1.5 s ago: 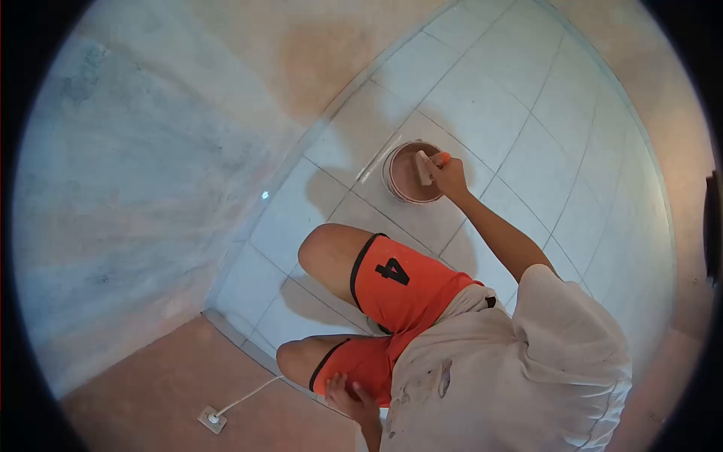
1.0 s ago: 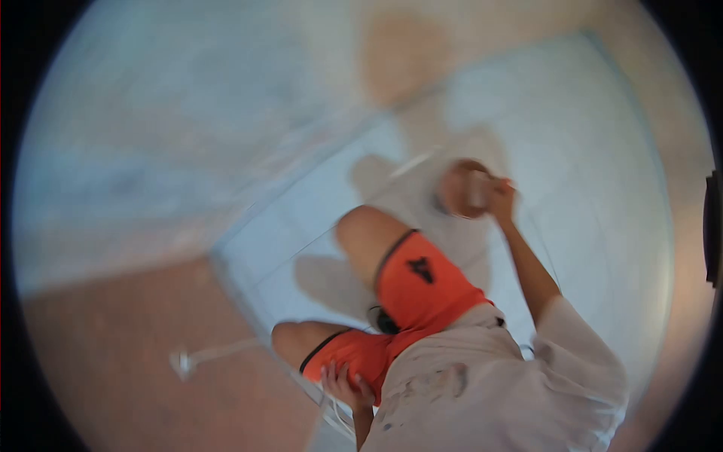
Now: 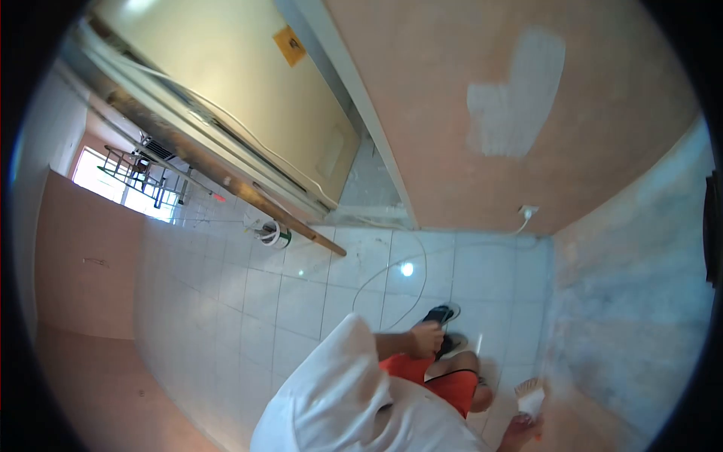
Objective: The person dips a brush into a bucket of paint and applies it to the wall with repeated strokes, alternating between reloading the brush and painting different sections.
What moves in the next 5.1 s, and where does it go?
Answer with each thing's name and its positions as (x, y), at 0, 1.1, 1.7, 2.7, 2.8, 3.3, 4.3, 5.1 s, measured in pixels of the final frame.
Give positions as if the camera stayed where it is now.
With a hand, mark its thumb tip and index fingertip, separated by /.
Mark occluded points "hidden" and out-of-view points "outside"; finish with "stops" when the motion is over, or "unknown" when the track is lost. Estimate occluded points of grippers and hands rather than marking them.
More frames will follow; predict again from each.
wide paint brush with orange-tipped handle: (530, 401) (309, 340) (230, 314) hidden hidden hidden hidden hidden
long thin white stirring stick: hidden (285, 211) (285, 211) (285, 211) (285, 212) (285, 216) (273, 426) outside
left hand: (430, 357)/(435, 354) (265, 401)/(261, 395) (223, 317)/(222, 308) (204, 288)/(204, 292) (198, 283)/(199, 286) (203, 301)/(204, 306) (278, 288)/(277, 283) (334, 312)/(328, 309)
right hand: (540, 412)/(534, 412) (315, 335)/(317, 339) (229, 324)/(237, 323) (269, 201)/(276, 203) (272, 194)/(281, 195) (283, 206)/(285, 204) (255, 433)/(255, 431) outside

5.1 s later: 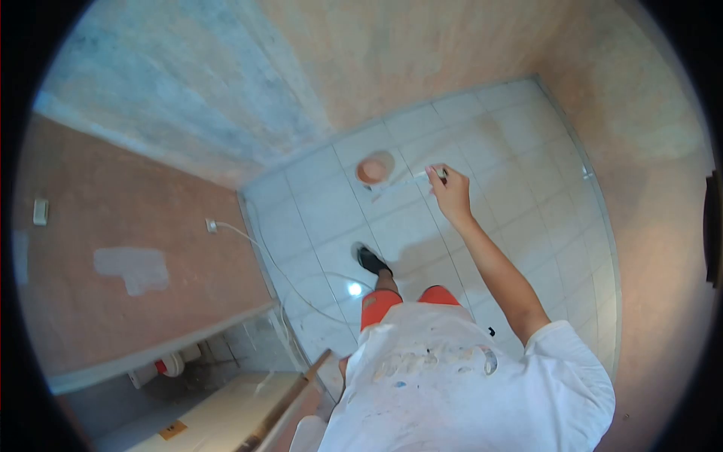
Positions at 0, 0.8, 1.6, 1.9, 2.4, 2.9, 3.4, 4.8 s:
wide paint brush with orange-tipped handle: hidden (48, 166) hidden hidden (207, 196) (274, 315) (276, 291) (282, 289)
long thin white stirring stick: (408, 179) (398, 150) hidden hidden (391, 165) (385, 156) (386, 166) (388, 164)
right hand: (429, 169)/(429, 173) (406, 142)/(407, 141) unknown

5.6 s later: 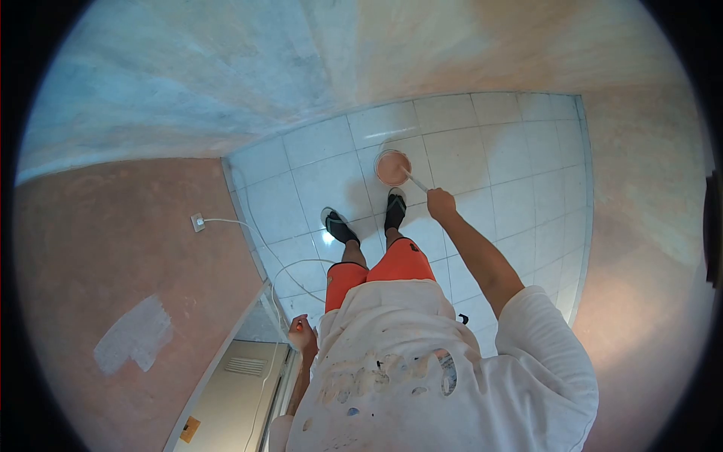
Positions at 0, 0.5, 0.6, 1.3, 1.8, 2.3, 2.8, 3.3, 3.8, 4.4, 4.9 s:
wide paint brush with orange-tipped handle: (299, 325) (280, 320) (276, 318) (291, 317) (360, 316) (360, 317) (355, 324) (353, 325) (346, 333) (338, 328) (327, 335)
long thin white stirring stick: (417, 182) (414, 193) (414, 187) (437, 201) (452, 212) (462, 218) (463, 217) (467, 219) (448, 215) (438, 234) (433, 248)
left hand: (302, 318)/(305, 314) (284, 314)/(287, 311) (279, 312)/(282, 310) (296, 311)/(298, 309) (363, 310)/(365, 307) (364, 312)/(366, 308) (359, 319)/(361, 316) (357, 320)/(359, 318) (350, 329)/(351, 326) (343, 322)/(345, 319) (330, 330)/(333, 327)
right hand: (432, 199)/(432, 199) (432, 205)/(432, 206) (428, 205)/(429, 206) (461, 225)/(460, 223) (489, 239)/(477, 230) (501, 249)/(492, 238) (496, 248)/(491, 257) (503, 256)/(500, 256) (477, 237)/(479, 235) (464, 265)/(465, 262) (463, 283)/(462, 273)

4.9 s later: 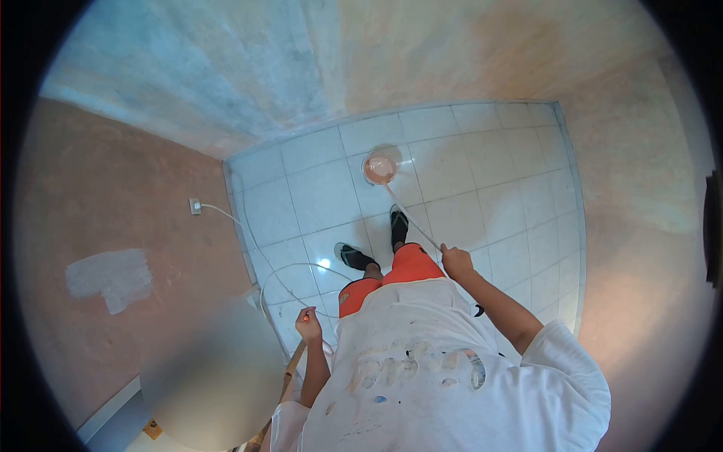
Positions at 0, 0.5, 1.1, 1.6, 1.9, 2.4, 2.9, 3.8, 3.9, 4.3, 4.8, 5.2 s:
wide paint brush with orange-tipped handle: (306, 315) (324, 342) (431, 361) (437, 392) (439, 407) (442, 429) (459, 391) hidden hidden hidden hidden hidden
long thin white stirring stick: (413, 223) (426, 229) (443, 242) (385, 339) (345, 382) (318, 402) (309, 402) (292, 409) (292, 407) (289, 405) (289, 402) (289, 390)
left hand: (310, 309)/(313, 307) (327, 339)/(330, 335) (428, 358)/(428, 356) (448, 383)/(448, 379) (467, 388)/(468, 385) (427, 440)/(425, 436) (444, 393)/(446, 388) (435, 416)/(435, 412) (433, 418)/(433, 415) (431, 421)/(431, 417) stops
right hand: (447, 256)/(445, 248) (482, 250)/(481, 252) (514, 246)/(509, 251) (415, 339)/(417, 333) (356, 390)/(357, 385) (318, 416)/(321, 415) (301, 421)/(300, 419) (279, 425)/(280, 421) (279, 423)/(279, 419) (276, 421)/(276, 417) (279, 420)/(278, 413) (277, 404)/(278, 400)

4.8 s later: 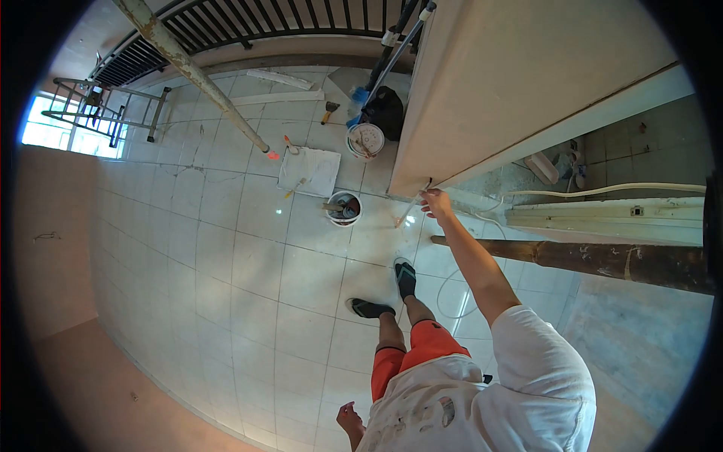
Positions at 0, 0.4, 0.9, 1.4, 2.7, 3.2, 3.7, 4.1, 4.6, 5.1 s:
wide paint brush with orange-tipped handle: hidden hidden hidden hidden (275, 357) (459, 404) (522, 437) (555, 414) (548, 408) (538, 387)
left hand: (350, 404)/(354, 404) (350, 407)/(354, 407) (350, 405)/(354, 405) (354, 404)/(358, 404) (315, 347)/(312, 346) (441, 433)/(446, 429) (488, 449)/(496, 447) (524, 418)/(525, 413) (546, 391)/(540, 391) (529, 358)/(535, 343)
right hand: (420, 191)/(423, 193) (425, 193)/(427, 196) (431, 192)/(432, 195) (428, 193)/(433, 193) (476, 386)/(474, 387) (459, 423)/(448, 415) (518, 451)/(521, 443) (561, 433)/(563, 426) (544, 413)/(540, 414) (535, 394)/(532, 394)

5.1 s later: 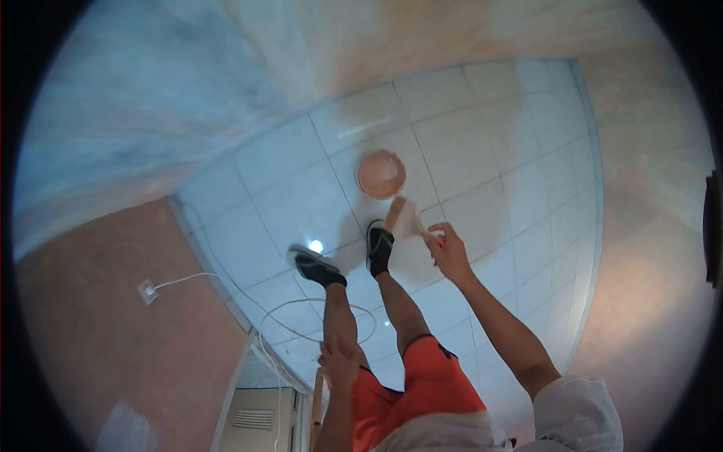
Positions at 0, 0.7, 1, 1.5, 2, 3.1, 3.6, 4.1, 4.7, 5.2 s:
wide paint brush with orange-tipped handle: (408, 221) (388, 176) (389, 170) (389, 171) (387, 173) (405, 185) (409, 189) (403, 182) (388, 182) (381, 179)
left hand: (358, 353)/(330, 339) (363, 356)/(344, 342) stops
right hand: (426, 239)/(429, 233) (397, 180)/(399, 177) (396, 174)/(399, 172) (396, 174)/(399, 172) (395, 176)/(397, 175) (436, 184)/(426, 186) (441, 192)/(431, 194) (431, 180)/(424, 183) (406, 177)/(404, 180) (399, 176)/(398, 178)

